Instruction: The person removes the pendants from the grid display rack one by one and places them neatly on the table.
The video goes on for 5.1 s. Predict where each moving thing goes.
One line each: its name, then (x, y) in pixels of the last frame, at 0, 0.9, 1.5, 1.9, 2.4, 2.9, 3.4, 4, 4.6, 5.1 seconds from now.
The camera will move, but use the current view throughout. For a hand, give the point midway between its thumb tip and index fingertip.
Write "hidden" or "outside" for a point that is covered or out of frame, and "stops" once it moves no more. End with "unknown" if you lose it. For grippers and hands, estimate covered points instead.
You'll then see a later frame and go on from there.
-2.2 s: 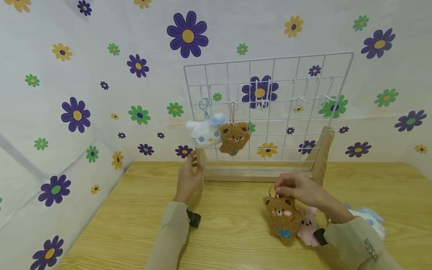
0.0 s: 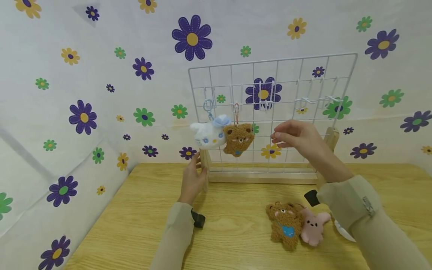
brown plush bear pendant: (238, 140) (238, 140) (238, 140) (238, 140) (238, 140) (241, 144) (241, 145) (243, 156) (251, 161) (254, 167)
right hand: (274, 133) (260, 122) (253, 118) (248, 117) (241, 115) (238, 117) (237, 115) (241, 126) (248, 133) (250, 141)

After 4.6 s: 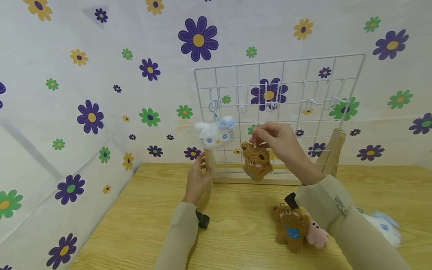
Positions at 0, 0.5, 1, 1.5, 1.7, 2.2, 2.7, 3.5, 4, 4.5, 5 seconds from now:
brown plush bear pendant: (257, 161) (259, 168) (257, 174) (261, 180) (263, 185) (263, 189) (265, 196) (264, 206) (265, 216) (266, 222) (265, 224)
right hand: (254, 133) (255, 142) (258, 148) (259, 152) (259, 154) (258, 158) (256, 163) (254, 174) (252, 182) (252, 190) (257, 189)

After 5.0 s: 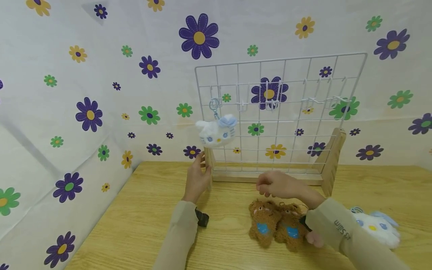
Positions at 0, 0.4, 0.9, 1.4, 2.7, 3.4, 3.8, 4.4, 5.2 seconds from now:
right hand: (257, 188) (258, 159) (254, 141) (249, 130) (232, 116) (224, 109) (221, 108) (218, 108) (217, 110)

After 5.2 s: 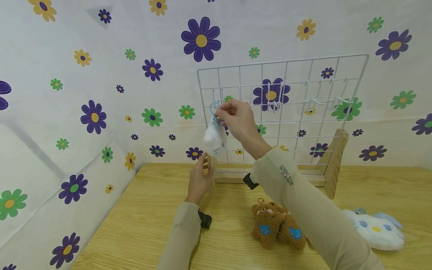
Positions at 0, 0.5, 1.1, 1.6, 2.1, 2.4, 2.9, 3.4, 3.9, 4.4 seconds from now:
white Hello Kitty plush pendant: (215, 139) (216, 139) (222, 154) (229, 165) (235, 172) (235, 172) (237, 182) (238, 191) (239, 196) (238, 202)
right hand: (219, 112) (218, 111) (224, 129) (233, 137) (240, 141) (242, 142) (241, 147) (241, 156) (241, 161) (241, 166)

